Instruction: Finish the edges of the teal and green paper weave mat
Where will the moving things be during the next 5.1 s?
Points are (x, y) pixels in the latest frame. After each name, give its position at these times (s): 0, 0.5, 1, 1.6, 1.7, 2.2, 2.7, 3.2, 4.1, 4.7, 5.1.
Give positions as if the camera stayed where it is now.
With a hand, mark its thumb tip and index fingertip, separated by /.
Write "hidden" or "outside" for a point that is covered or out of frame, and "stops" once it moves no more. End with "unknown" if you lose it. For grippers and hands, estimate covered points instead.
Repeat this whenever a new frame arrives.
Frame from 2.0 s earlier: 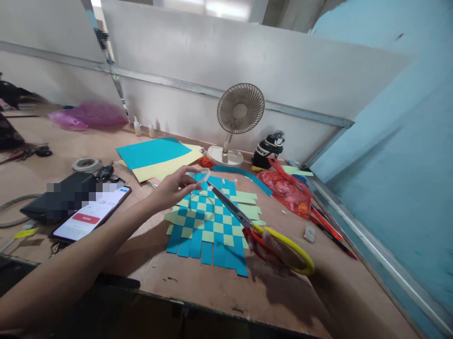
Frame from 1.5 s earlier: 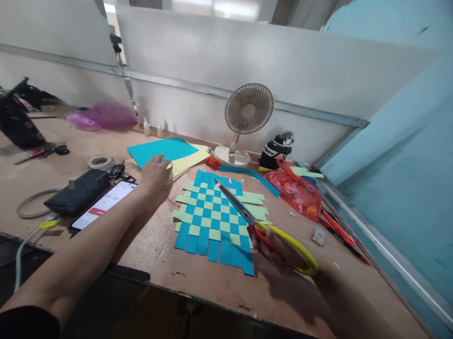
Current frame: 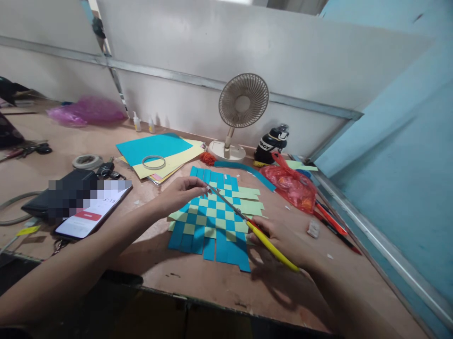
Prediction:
scissors with yellow and red handles: (253, 228) (273, 206) (280, 209) (288, 213) stops
teal and green woven paper mat: (212, 215) (212, 215) (212, 215) (212, 215) (212, 215) (212, 216) (205, 214) (203, 213) (211, 218) stops
left hand: (209, 189)/(209, 191) (201, 185)/(203, 179) (186, 197)/(188, 170) (188, 201)/(190, 179) (190, 201)/(194, 180) (192, 189)/(190, 173) (184, 196)/(178, 175) (173, 178)/(166, 165) (206, 222)/(216, 209) (206, 223)/(216, 208) (207, 226)/(214, 206)
right hand: (243, 235)/(250, 235) (270, 206)/(278, 209) unknown

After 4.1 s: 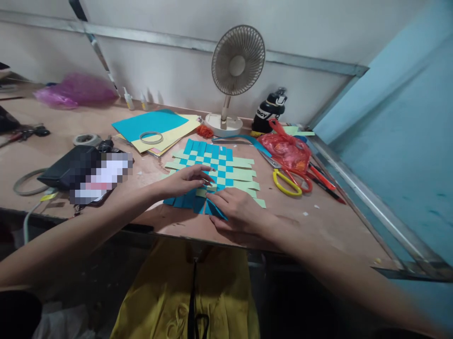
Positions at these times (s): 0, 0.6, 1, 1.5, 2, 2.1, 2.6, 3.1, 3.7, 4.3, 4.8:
left hand: (206, 182)/(215, 171) (206, 183)/(214, 172) (207, 185)/(212, 169) (210, 185)/(212, 177) (209, 188)/(215, 181) (209, 188)/(215, 181) (209, 185)/(217, 182) (208, 186)/(217, 181) (207, 182)/(214, 177) stops
right hand: (213, 215)/(207, 200) (218, 188)/(212, 174) (216, 183)/(214, 182) (218, 180)/(219, 173) (214, 177)/(216, 176) (214, 177)/(216, 176) (211, 178)/(209, 167) (211, 175)/(209, 166) (216, 177)/(214, 178) stops

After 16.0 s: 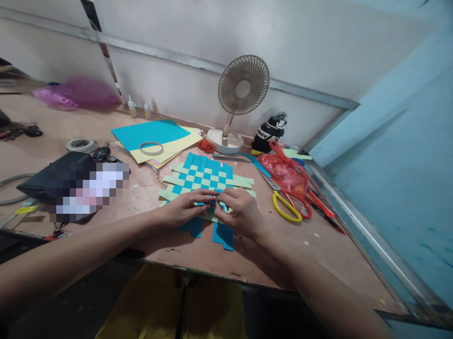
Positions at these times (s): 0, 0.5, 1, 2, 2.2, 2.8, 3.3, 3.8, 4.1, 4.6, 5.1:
left hand: (211, 207)/(223, 206) (211, 205)/(220, 206) (211, 207)/(220, 208) (207, 219)/(217, 209) (211, 225)/(211, 207) (233, 250)/(207, 220) (234, 256)/(207, 228) (237, 259)/(206, 226) stops
right hand: (218, 202)/(218, 207) (219, 202)/(220, 201) (220, 199)/(220, 199) (226, 224)/(214, 220) (226, 223)/(212, 215) (232, 217)/(212, 212) (227, 219)/(214, 213) (212, 217)/(222, 219) stops

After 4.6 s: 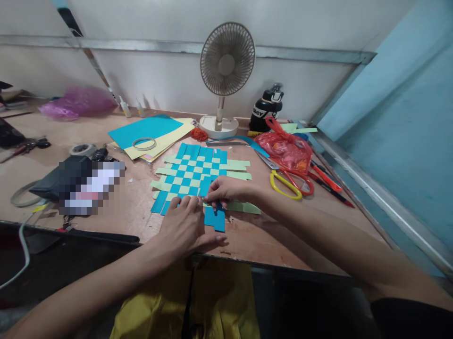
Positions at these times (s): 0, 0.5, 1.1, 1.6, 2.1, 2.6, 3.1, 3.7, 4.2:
left hand: (226, 238)/(199, 214) (227, 237)/(199, 212) (226, 237)/(200, 210) (222, 233)/(201, 209) (220, 230)/(201, 207) (224, 235)/(200, 211) (221, 231)/(201, 208) (211, 215)/(204, 205) (205, 219)/(198, 207)

